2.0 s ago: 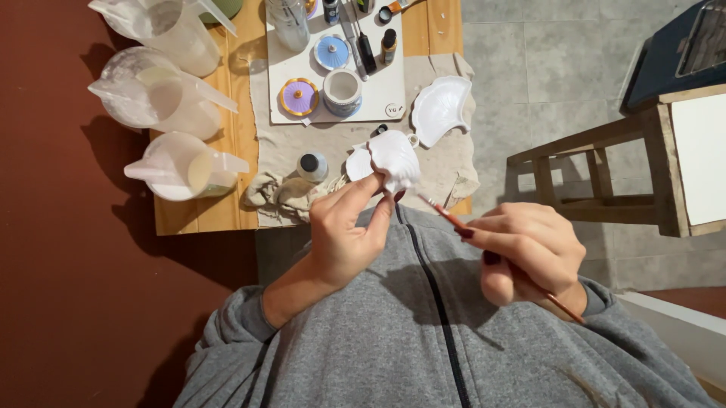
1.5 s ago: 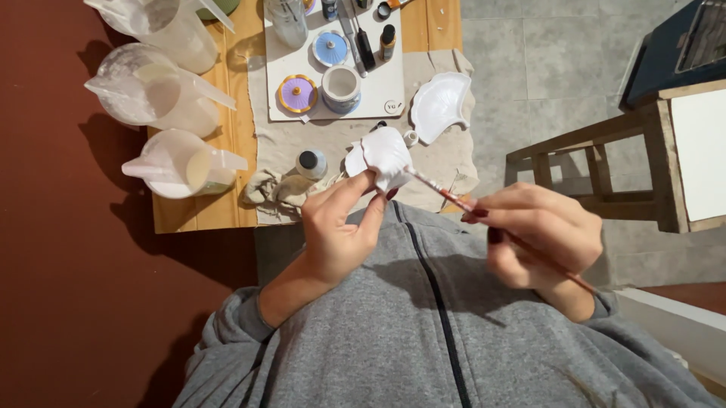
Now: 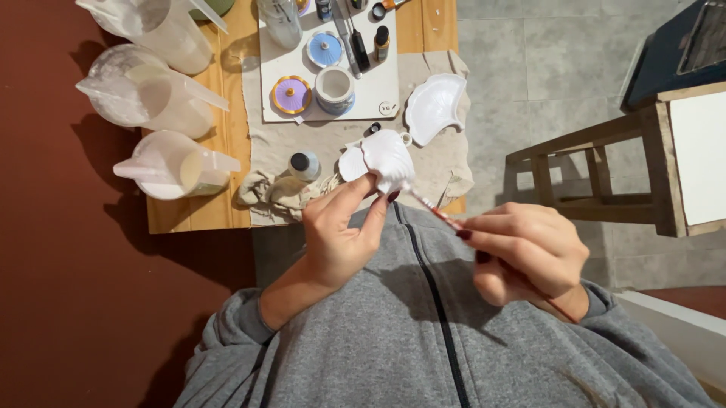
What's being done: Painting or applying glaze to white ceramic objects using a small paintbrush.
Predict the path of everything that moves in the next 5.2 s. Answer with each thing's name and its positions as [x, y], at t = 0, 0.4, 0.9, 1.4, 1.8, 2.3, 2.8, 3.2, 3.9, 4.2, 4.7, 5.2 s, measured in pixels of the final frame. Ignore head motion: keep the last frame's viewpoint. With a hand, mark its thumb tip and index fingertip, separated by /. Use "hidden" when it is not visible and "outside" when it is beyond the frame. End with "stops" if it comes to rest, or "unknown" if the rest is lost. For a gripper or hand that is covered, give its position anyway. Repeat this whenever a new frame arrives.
white ceramic conch shell pot: [388, 160] [391, 157] [394, 164] [396, 169] [398, 172] [397, 175] [399, 177] [401, 179] stops
red-handled paintbrush: [493, 256] [505, 248] [529, 242] [531, 242] [538, 231] [540, 231] [541, 249] [564, 241] [575, 244] [567, 225] [562, 241] [568, 247]
left hand: [382, 192]/[378, 167] [384, 190]/[382, 170] [382, 201]/[380, 186] [386, 205]/[384, 190] [385, 209]/[381, 200] [375, 219]/[378, 208] [371, 220]/[383, 206] [373, 228]/[389, 206] [375, 223]/[390, 203] [381, 221]/[392, 202] [390, 224]/[391, 208] [387, 226]/[394, 202]
right hand: [468, 251]/[469, 226] [492, 246]/[487, 219] [531, 251]/[511, 223] [540, 251]/[521, 216] [547, 245]/[525, 218] [556, 234]/[533, 212] [540, 232]/[526, 213] [540, 231]/[527, 215] [558, 226]/[538, 218] [568, 225]/[532, 216] [539, 237]/[511, 221] [560, 245]/[529, 230]

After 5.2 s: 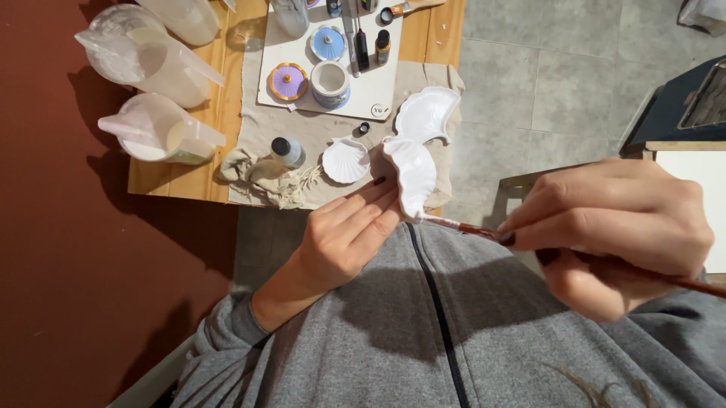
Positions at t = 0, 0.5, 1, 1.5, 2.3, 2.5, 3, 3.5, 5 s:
white ceramic conch shell pot: [412, 176] [413, 175] [411, 175] [402, 182] [348, 188] [348, 187] [353, 189] [363, 185] [399, 183]
red-handled paintbrush: [567, 253] [570, 260] [564, 283] [578, 165] [409, 134] [405, 139] [407, 141] [506, 112] [518, 263]
left hand: [390, 218]/[400, 195] [387, 217]/[399, 196] [378, 215]/[392, 198] [381, 197]/[388, 171] [360, 208]/[343, 177] [361, 205]/[343, 178] [362, 209]/[344, 174] [373, 205]/[354, 172] [407, 206]/[384, 169]
right hand: [559, 251]/[531, 233] [559, 252]/[529, 235] [547, 268]/[523, 255] [601, 172]/[580, 158] [407, 138]/[403, 134] [395, 146]/[394, 142] [396, 150]/[394, 144] [513, 105]/[507, 109] [498, 274]/[499, 237]

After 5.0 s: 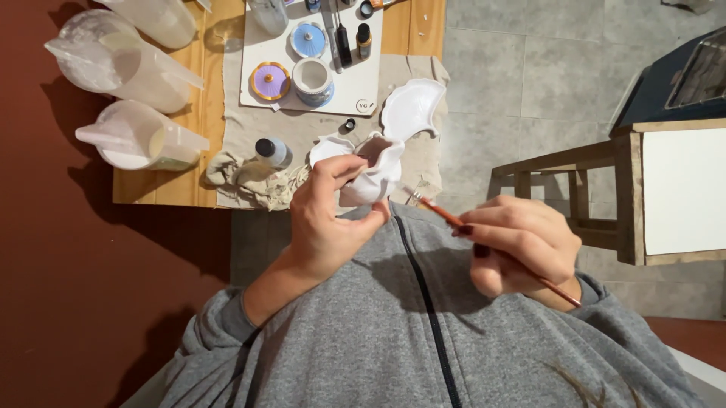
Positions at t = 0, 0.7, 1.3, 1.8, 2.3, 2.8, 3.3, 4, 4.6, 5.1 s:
red-handled paintbrush: [492, 247] [484, 246] [507, 217] [508, 231] [510, 224] [497, 185] [488, 203] [500, 196] [467, 195] [463, 208]
left hand: [384, 196]/[357, 159] [387, 198]/[357, 163] [386, 200]/[355, 164] [386, 200]/[356, 165] [384, 197]/[353, 164] [384, 196]/[353, 164] [382, 196]/[348, 162] [382, 196]/[343, 162] [381, 199]/[338, 146] [376, 199]/[332, 144]
right hand: [472, 259]/[474, 222] [472, 238]/[470, 217] [502, 217]/[491, 203] [496, 222]/[488, 212] [509, 227]/[500, 212] [507, 180]/[493, 178] [497, 199]/[482, 194] [507, 194]/[492, 192] [492, 198]/[471, 189] [479, 212]/[459, 201]

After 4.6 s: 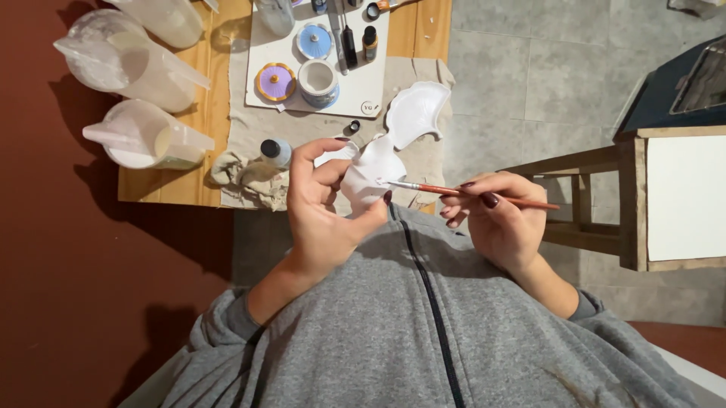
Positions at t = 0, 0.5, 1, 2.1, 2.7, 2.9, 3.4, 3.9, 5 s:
white ceramic conch shell pot: [373, 176] [366, 173] [365, 172] [367, 173] [365, 171] [366, 171] [366, 173] [366, 181] [338, 176]
red-handled paintbrush: [470, 194] [466, 207] [491, 237] [501, 245] [487, 234] [497, 244] [501, 224] [527, 226] [409, 133]
left hand: [383, 197]/[341, 144] [379, 197]/[335, 141] [377, 194]/[337, 155] [380, 198]/[338, 157] [380, 194]/[336, 160] [382, 195]/[338, 161] [379, 197]/[333, 159] [361, 216]/[332, 145] [320, 186]/[324, 167]
right hand: [495, 197]/[474, 187] [482, 210]/[462, 200] [494, 234]/[487, 217] [486, 249]/[478, 223] [488, 229]/[476, 213] [475, 243]/[469, 228] [496, 220]/[482, 209] [552, 232]/[531, 210] [413, 131]/[409, 131]

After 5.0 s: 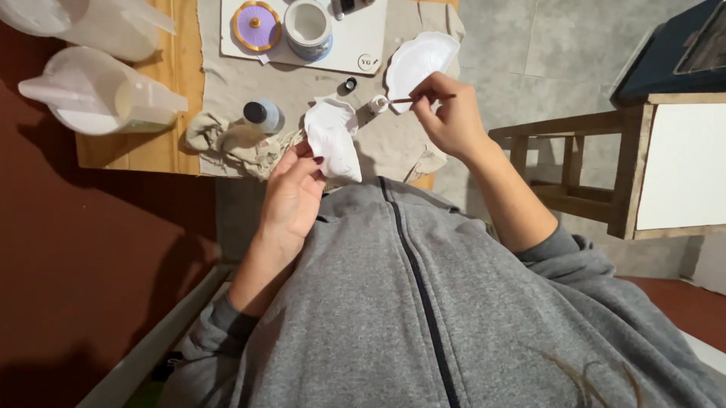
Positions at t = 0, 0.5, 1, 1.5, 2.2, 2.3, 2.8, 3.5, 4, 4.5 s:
white ceramic conch shell pot: [335, 148] [337, 153] [351, 149] [357, 139] [362, 136] [360, 137] [359, 137] [375, 124] [374, 132] [359, 133]
red-handled paintbrush: [417, 100] [398, 108] [498, 133] [452, 202] [459, 213] [460, 223] [479, 208] [433, 113] [437, 116] [591, 182]
left hand: [314, 160]/[318, 136] [293, 156]/[318, 140] [297, 147]/[330, 130] [347, 165]/[344, 127] [358, 167]/[355, 137] [356, 168]/[352, 139] [352, 167]/[348, 135] [364, 159]/[360, 126] [395, 171]/[387, 143] [376, 167]/[362, 150]
right hand: [422, 98]/[417, 97] [391, 109]/[391, 104] [515, 127]/[507, 121] [470, 212]/[463, 201] [467, 239]/[469, 208] [462, 230]/[467, 208] [491, 219]/[485, 203] [381, 165]/[425, 146] [396, 175]/[437, 148] [666, 223]/[606, 162]

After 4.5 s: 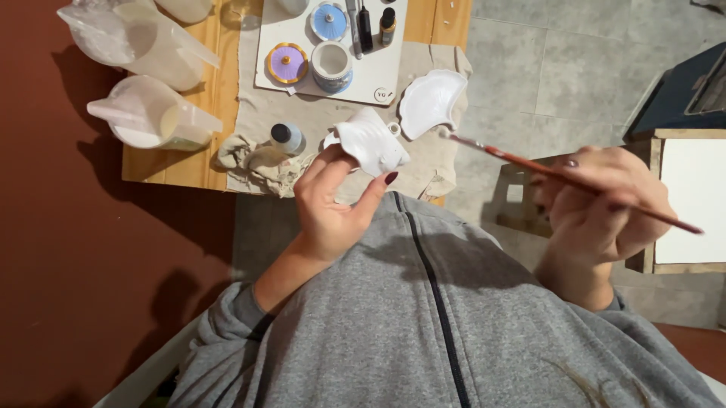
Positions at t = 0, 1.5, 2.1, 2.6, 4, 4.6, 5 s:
white ceramic conch shell pot: [371, 143] [374, 147] [378, 150] [379, 151] [382, 154] [385, 158] [375, 146]
red-handled paintbrush: [571, 181] [510, 227] [513, 235] [510, 237] [532, 219] [569, 160] [516, 185]
left hand: [385, 173]/[373, 157] [383, 184]/[371, 163] [384, 183]/[376, 164] [387, 184]/[378, 166] [387, 186]/[379, 165] [370, 179]/[377, 153] [381, 178]/[377, 151]
right hand: [635, 213]/[583, 164] [508, 241]/[499, 210] [500, 240]/[494, 219] [506, 278]/[489, 223] [539, 231]/[516, 203] [602, 177]/[573, 157] [528, 181]/[516, 171]

